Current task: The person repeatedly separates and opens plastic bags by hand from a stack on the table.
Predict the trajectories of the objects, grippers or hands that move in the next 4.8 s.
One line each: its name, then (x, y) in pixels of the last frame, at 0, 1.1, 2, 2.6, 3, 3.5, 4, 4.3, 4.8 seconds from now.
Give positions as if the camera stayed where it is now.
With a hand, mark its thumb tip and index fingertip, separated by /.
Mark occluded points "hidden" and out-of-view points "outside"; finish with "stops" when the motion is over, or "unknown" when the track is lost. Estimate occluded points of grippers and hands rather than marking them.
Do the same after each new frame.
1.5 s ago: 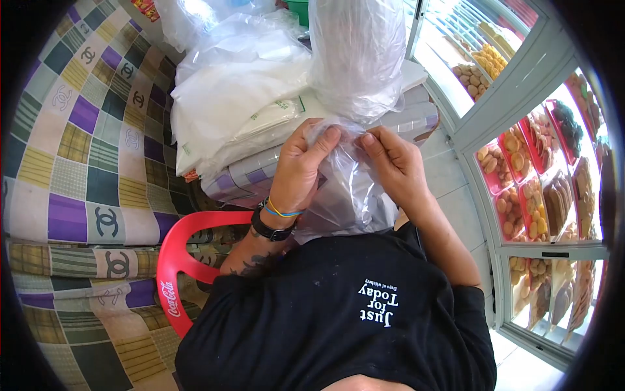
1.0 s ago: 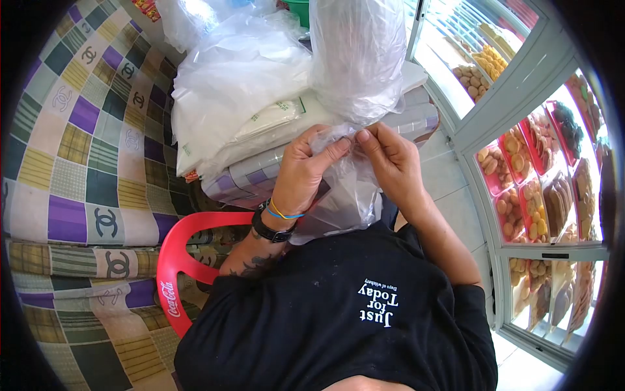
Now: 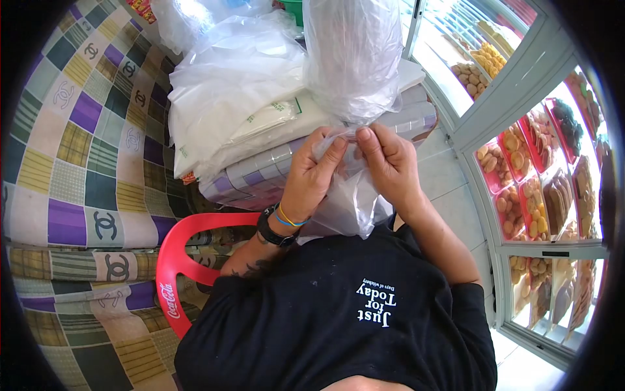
clear plastic bag: (348, 191) (328, 195) (345, 192) (350, 190) (353, 185) (335, 178) outside (317, 33) (310, 52)
left hand: (347, 147)/(348, 140) (298, 124)/(348, 112) (288, 127)/(328, 115) (310, 133)/(338, 123) (338, 149)/(345, 134) (320, 152)/(330, 134) outside (288, 28)/(287, 23) (278, 61)/(279, 45)
right hand: (356, 136)/(359, 145) (318, 226)/(320, 132) (355, 155)/(362, 153) (354, 152)/(363, 159) (367, 135)/(372, 147) (435, 81)/(414, 95) outside (368, 50)/(368, 50) (378, 77)/(386, 66)

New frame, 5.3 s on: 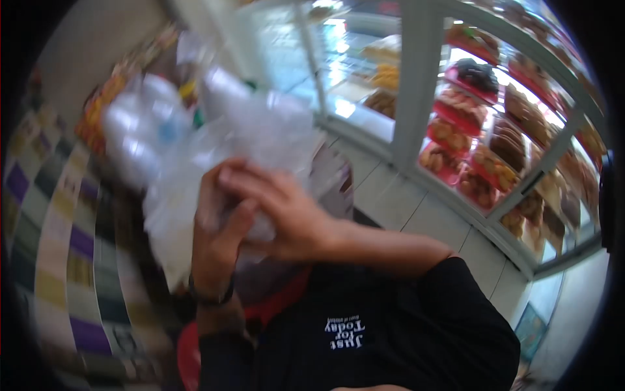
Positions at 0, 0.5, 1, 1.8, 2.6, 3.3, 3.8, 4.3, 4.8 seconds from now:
clear plastic bag: (256, 161) (288, 247) (292, 246) (279, 236) (316, 208) (322, 231) (321, 232) (318, 237) (313, 237)
left hand: (250, 205)/(235, 161) (250, 210)/(249, 201) (254, 206)/(254, 201) (197, 226)/(171, 216) (291, 214)/(295, 223) (306, 215)/(307, 211) (295, 213)/(300, 224) (296, 216)/(302, 211) (290, 214)/(295, 211)
right hand: (244, 240)/(228, 180) (292, 201)/(293, 201) (304, 191)/(300, 204) (331, 193)/(330, 193) (339, 176)/(331, 178) (325, 216)/(333, 220) (323, 207)/(314, 184) (307, 210)/(315, 209) (311, 210)/(306, 200)

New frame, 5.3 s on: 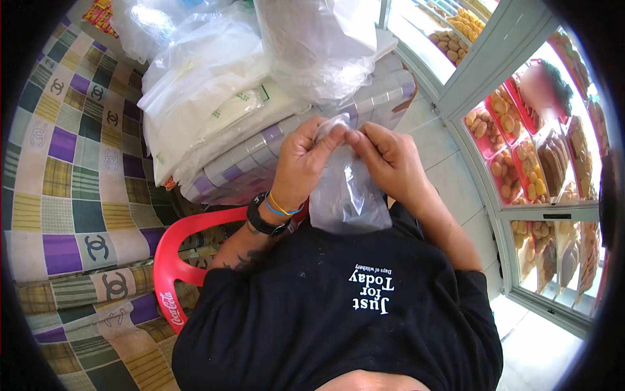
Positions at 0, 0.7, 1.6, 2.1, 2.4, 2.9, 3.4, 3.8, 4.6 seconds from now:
clear plastic bag: (347, 184) (326, 179) (329, 182) (336, 195) (332, 187) (326, 181) (330, 172) (332, 172) (339, 170)
left hand: (341, 131)/(345, 128) (317, 120)/(349, 109) (282, 105)/(342, 100) (302, 118)/(352, 128) (330, 157)/(327, 108) (306, 136)/(314, 121) (294, 127)/(307, 133) (305, 128)/(310, 128) (322, 122)/(326, 123)
right hand: (352, 145)/(362, 145) (327, 183)/(324, 124) (357, 146)/(355, 112) (350, 136)/(352, 125) (353, 142)/(362, 135) (333, 137)/(345, 112) (351, 145)/(354, 138) (349, 147)/(352, 147) (345, 141)/(346, 123)

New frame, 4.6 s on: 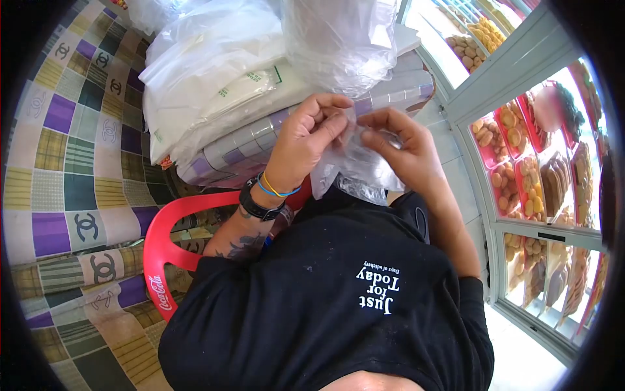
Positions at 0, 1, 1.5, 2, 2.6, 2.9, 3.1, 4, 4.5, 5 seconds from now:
clear plastic bag: (355, 164) (355, 164) (364, 161) (362, 179) (352, 179) (349, 181) (353, 178) (353, 170) (358, 166) (347, 152)
left hand: (344, 112)/(348, 113) (347, 135)/(335, 106) (357, 142)/(344, 112) (370, 150)/(361, 117) (354, 141)/(350, 119) (350, 142)/(338, 121) (342, 134)/(328, 117) (347, 131)/(335, 115) (326, 112)/(340, 121) (283, 91)/(289, 77)
right hand: (366, 135)/(367, 116) (375, 133)/(376, 126) (380, 124)/(381, 135) (368, 142)/(375, 142) (369, 144)/(379, 146) (360, 146)/(372, 148) (364, 146)/(375, 148) (365, 147)/(370, 146) (379, 136)/(377, 124) (375, 173)/(367, 156)

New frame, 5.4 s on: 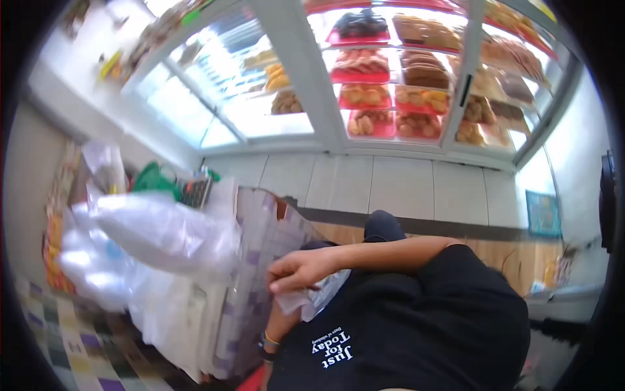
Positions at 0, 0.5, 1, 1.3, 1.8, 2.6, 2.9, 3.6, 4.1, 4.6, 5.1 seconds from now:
clear plastic bag: (317, 295) (276, 283) (293, 286) (308, 280) (294, 261) (292, 270) (293, 272) (286, 270) (288, 276) (296, 279) (243, 296)
left hand: (299, 291)/(290, 270) (232, 279)/(239, 272) (279, 297)/(248, 279) (283, 267)/(278, 263) (273, 254)/(280, 258) (268, 254)/(271, 247) (278, 259)/(281, 248) (260, 257)/(265, 249) (264, 259)/(267, 249) (273, 265)/(270, 256) (229, 339)/(214, 310)
right hand: (279, 294)/(272, 291) (317, 278)/(317, 273) (309, 269)/(306, 258) (300, 257)/(288, 236) (299, 223)/(292, 228) (294, 243)/(301, 244) (293, 250)/(304, 256) (294, 238)/(298, 243) (290, 252)/(294, 257) (291, 239)/(291, 248) (242, 205)/(238, 217)

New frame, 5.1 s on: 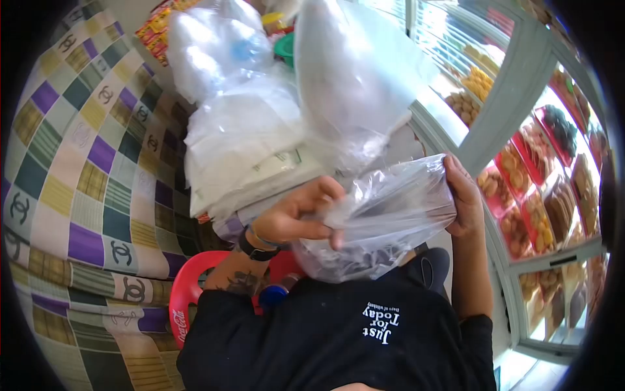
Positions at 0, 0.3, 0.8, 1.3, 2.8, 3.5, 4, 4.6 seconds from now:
clear plastic bag: (376, 217) (248, 35) (343, 118) (400, 172) (342, 180) (408, 222) (438, 242) (420, 231)
translucent white plastic bag: hidden hidden hidden hidden (282, 163) (371, 155) (378, 216) (391, 206)
stack of white plastic bags: (242, 132) (242, 132) (242, 132) (242, 132) (242, 132) (232, 148) (240, 148) (238, 120)
left hand: (321, 237)/(340, 200) (150, 32)/outside (295, 118)/(300, 101) (232, 115)/(228, 100) (317, 230)/(313, 223) (255, 184)/(224, 142) (238, 157)/(225, 136) (229, 121)/(223, 91)
right hand: (448, 156)/(432, 157) (404, 2)/(388, 9) (375, 125)/(374, 111) (436, 141)/(431, 138) (315, 171)/(301, 172) (406, 169)/(399, 152) (454, 188)/(441, 180) (436, 190)/(422, 183)

